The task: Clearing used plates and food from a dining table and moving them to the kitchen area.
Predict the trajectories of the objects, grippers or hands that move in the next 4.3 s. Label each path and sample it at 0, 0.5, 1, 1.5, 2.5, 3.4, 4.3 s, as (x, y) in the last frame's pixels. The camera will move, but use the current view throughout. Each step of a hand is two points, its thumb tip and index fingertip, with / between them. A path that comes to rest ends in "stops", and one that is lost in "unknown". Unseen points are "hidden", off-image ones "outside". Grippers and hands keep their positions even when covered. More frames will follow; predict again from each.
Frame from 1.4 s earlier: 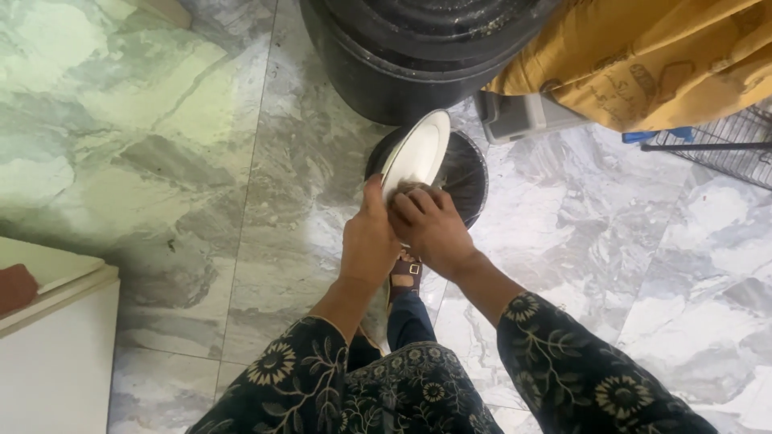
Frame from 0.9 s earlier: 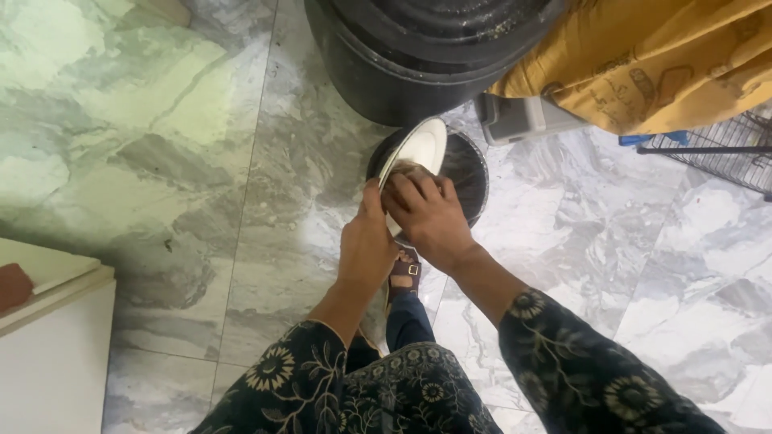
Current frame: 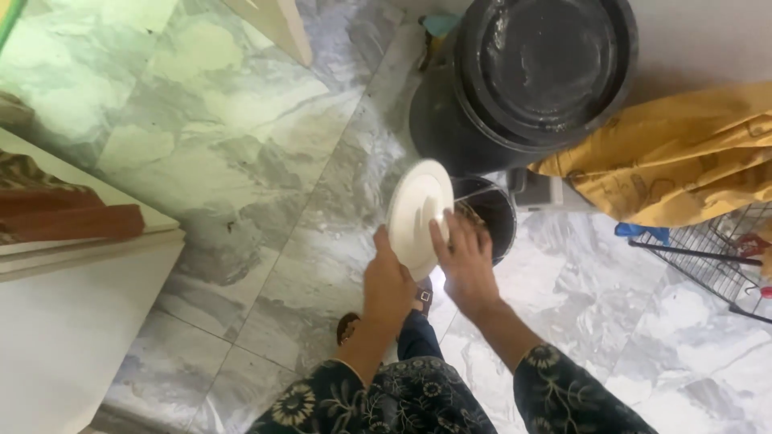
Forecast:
white plate with dark patterned rim: (421, 218) (461, 220) (460, 203) (324, 253) outside outside outside
brown food scraps: (468, 216) (489, 226) (490, 218) hidden hidden hidden hidden
left hand: (404, 262)/(384, 225) (432, 261)/(422, 221) (434, 244)/(418, 206) (297, 315)/(275, 277) outside outside outside
right hand: (461, 258)/(433, 220) (466, 260)/(468, 226) (503, 277)/(487, 232) (406, 223)/(398, 220) outside outside outside

